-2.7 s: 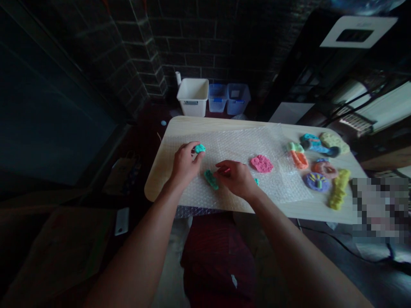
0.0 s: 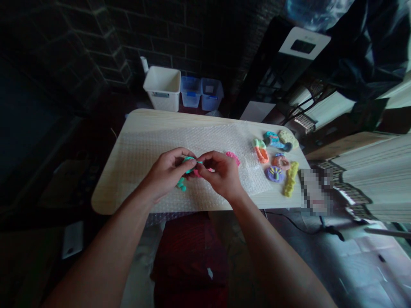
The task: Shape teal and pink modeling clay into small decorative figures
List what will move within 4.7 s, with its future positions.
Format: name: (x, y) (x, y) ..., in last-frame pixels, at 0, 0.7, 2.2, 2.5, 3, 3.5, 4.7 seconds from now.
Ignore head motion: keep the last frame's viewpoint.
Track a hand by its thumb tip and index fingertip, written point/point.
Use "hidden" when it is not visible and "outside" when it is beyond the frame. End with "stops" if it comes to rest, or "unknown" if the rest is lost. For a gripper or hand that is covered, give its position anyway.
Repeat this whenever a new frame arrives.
teal clay lump: (189, 162) (151, 147) (186, 165) (167, 156) stops
cluster of teal clay balls: (182, 184) (182, 184) (182, 184) (182, 184) (182, 184) (182, 184) (173, 181)
left hand: (199, 163)/(197, 161) (163, 148)/(163, 148) (187, 154)/(188, 155) (165, 149)/(167, 148) (171, 152)/(172, 153) (159, 155)/(159, 152) (178, 176)/(174, 177)
right hand: (194, 166)/(196, 165) (205, 157)/(205, 156) (191, 167)/(192, 168) (199, 158)/(198, 155) (196, 152)/(205, 166) (198, 166)/(198, 164) (187, 169)/(189, 164)

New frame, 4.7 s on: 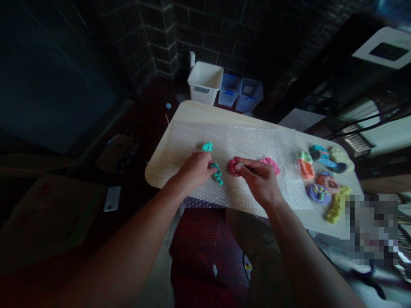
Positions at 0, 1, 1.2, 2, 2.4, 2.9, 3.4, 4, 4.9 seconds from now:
cluster of teal clay balls: (217, 174) (216, 150) (216, 150) (218, 151) (217, 148) (213, 146) (214, 144) stops
left hand: (216, 169)/(214, 169) (216, 144)/(214, 140) (216, 143)/(214, 140) (219, 144)/(216, 142) (218, 141)/(217, 144) (213, 139)/(213, 142) (218, 143)/(219, 146) stops
right hand: (234, 165)/(233, 161) (239, 164)/(236, 174) (243, 160)/(237, 173) (234, 172)/(237, 170) (247, 155)/(241, 174) (240, 164)/(234, 167) (234, 171)/(233, 168) (236, 167)/(235, 166) (243, 160)/(238, 173)

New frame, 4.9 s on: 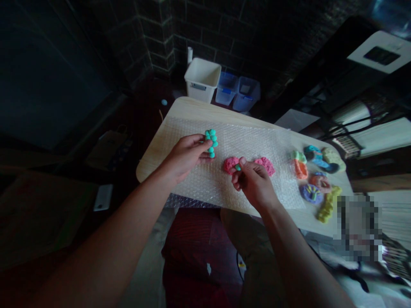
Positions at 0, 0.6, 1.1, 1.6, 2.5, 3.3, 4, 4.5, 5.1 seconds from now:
cluster of teal clay balls: (211, 142) (212, 142) (211, 142) (212, 142) (221, 148) (234, 155) (234, 155) (193, 128) (203, 151)
small teal clay ball: (238, 168) (230, 166) (237, 171) (237, 171) (236, 165) (244, 163) (244, 162) hidden hidden
left hand: (216, 142)/(215, 144) (218, 142)/(215, 145) (215, 142)/(215, 145) (218, 142)/(215, 145) (228, 150)/(222, 151) (237, 164)/(229, 156) (238, 163)/(232, 154) (199, 132)/(191, 130) (210, 154)/(198, 150)
right hand: (238, 159)/(233, 172) (230, 169)/(225, 161) (237, 171)/(238, 174) (239, 163)/(230, 167) (239, 159)/(234, 169) (247, 163)/(240, 162) (243, 164)/(241, 162) (260, 153)/(257, 157) (241, 151)/(237, 154)

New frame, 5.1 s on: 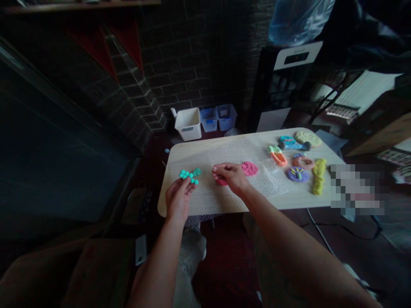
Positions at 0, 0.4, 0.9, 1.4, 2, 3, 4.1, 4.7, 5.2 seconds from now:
cluster of teal clay balls: (188, 177) (178, 174) (153, 180) (167, 173) (187, 159) (194, 156) (225, 171) (226, 174) (214, 159)
small teal clay ball: hidden hidden hidden hidden hidden (223, 146) (233, 150) (243, 145) (234, 151)
left hand: (191, 177)/(186, 178) (181, 174)/(179, 175) (156, 179)/(157, 179) (170, 172)/(169, 174) (190, 159)/(187, 160) (194, 157)/(193, 157) (224, 172)/(224, 171) (225, 170)/(226, 170) (215, 158)/(214, 160)
right hand: (211, 167)/(214, 169) (209, 165)/(212, 176) (187, 188)/(193, 190) (198, 187)/(199, 187) (216, 164)/(215, 165) (222, 142)/(218, 149) (234, 140)/(231, 146) (244, 135)/(237, 147) (230, 150)/(230, 149)

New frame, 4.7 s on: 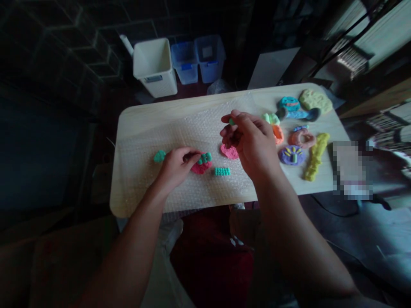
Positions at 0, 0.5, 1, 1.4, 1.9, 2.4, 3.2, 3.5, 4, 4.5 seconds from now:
cluster of teal clay balls: (204, 158) (183, 141) (173, 139) (167, 137) stops
small teal clay ball: (231, 121) (214, 132) (197, 141) (194, 139) (191, 137) (202, 137) (220, 120) (216, 123) (207, 128) (207, 136)
left hand: (203, 154)/(204, 153) (184, 141)/(183, 142) (172, 139)/(172, 142) (164, 137)/(166, 140) (161, 137)/(164, 140) (162, 138)/(166, 140) (164, 140)/(168, 140) stops
right hand: (234, 101)/(221, 122) (207, 131)/(209, 126) (188, 145)/(193, 141) (189, 133)/(203, 157) (189, 134)/(186, 132) (192, 140)/(198, 134) (217, 117)/(213, 116) (210, 121)/(212, 126) (208, 122)/(201, 124) (204, 137)/(209, 133)

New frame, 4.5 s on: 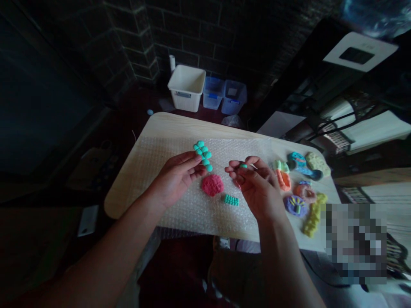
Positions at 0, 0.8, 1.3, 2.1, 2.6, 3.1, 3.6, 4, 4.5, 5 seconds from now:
cluster of teal clay balls: (203, 154) (204, 155) (204, 155) (205, 156) (205, 156) (204, 156) (204, 156) (207, 158) stops
small teal clay ball: (243, 167) (246, 172) (241, 167) (238, 168) (235, 167) (247, 171) (238, 168) (235, 167) hidden hidden
left hand: (205, 156)/(203, 156) (205, 157)/(202, 157) (205, 158)/(203, 157) (206, 159)/(204, 157) (207, 158)/(205, 157) (206, 159)/(203, 157) (206, 158)/(203, 157) (208, 161)/(206, 159) stops
right hand: (241, 167)/(245, 165) (247, 158)/(237, 172) (243, 158)/(231, 167) (230, 171)/(236, 166) (228, 169)/(229, 166) (248, 157)/(240, 175) (241, 161)/(231, 165) (228, 168)/(233, 168) (237, 161)/(231, 168) (237, 163)/(231, 163)

